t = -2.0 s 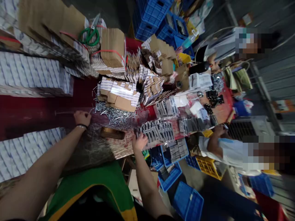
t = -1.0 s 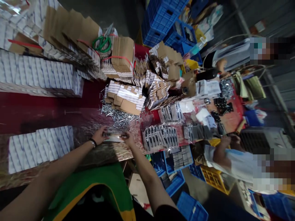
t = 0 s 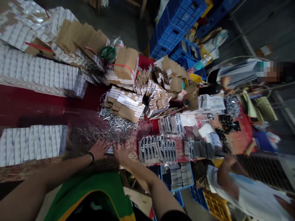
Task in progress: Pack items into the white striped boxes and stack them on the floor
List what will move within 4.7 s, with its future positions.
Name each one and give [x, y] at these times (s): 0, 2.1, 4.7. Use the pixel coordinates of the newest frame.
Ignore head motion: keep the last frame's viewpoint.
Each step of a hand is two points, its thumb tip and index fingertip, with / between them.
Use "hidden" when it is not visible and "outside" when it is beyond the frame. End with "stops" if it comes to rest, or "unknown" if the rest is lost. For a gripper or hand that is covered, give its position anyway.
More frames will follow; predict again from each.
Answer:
white striped box: [110, 149] [72, 136] [72, 136]
white striped box: hidden [107, 165] [116, 146]
left hand: [106, 152]/[112, 142] [93, 165]/[95, 153] [107, 149]/[111, 140]
right hand: [112, 153]/[114, 139] [120, 158]/[118, 151] [120, 153]/[121, 143]

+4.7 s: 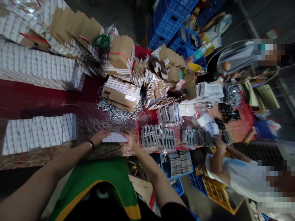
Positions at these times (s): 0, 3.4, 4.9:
white striped box: hidden [118, 132] [114, 139]
left hand: [107, 140]/[111, 132] [100, 111]/[99, 113] [111, 147]/[114, 136]

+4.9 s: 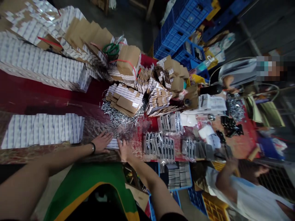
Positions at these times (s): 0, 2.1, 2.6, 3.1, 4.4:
white striped box: [113, 144] [88, 129] stops
white striped box: hidden [104, 162] [108, 149] [122, 139] [115, 144]
left hand: [109, 151]/[113, 140] [93, 160]/[97, 156] [105, 148]/[104, 148] [110, 125]/[110, 127] [110, 145]/[114, 137]

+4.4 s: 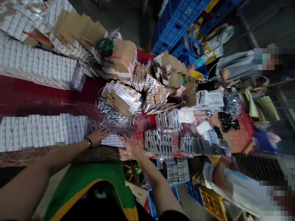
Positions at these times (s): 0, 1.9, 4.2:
white striped box: [113, 141] [91, 129] [91, 129]
white striped box: hidden [108, 152] [118, 139]
left hand: [108, 142]/[111, 134] [99, 147]/[102, 140] [111, 139]/[113, 130]

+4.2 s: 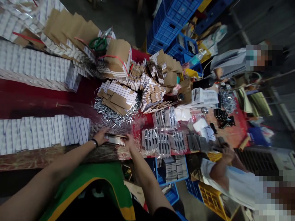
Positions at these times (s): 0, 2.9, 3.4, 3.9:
row of white striped boxes: [42, 133] hidden [7, 129] [4, 127]

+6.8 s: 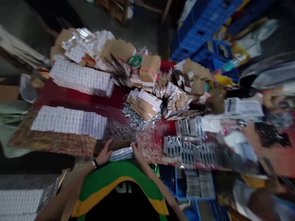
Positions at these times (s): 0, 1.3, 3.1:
white striped box: [121, 151] [126, 149] [136, 142]
left hand: [112, 152]/[114, 139] [124, 151]/[123, 148] [130, 142]/[134, 136]

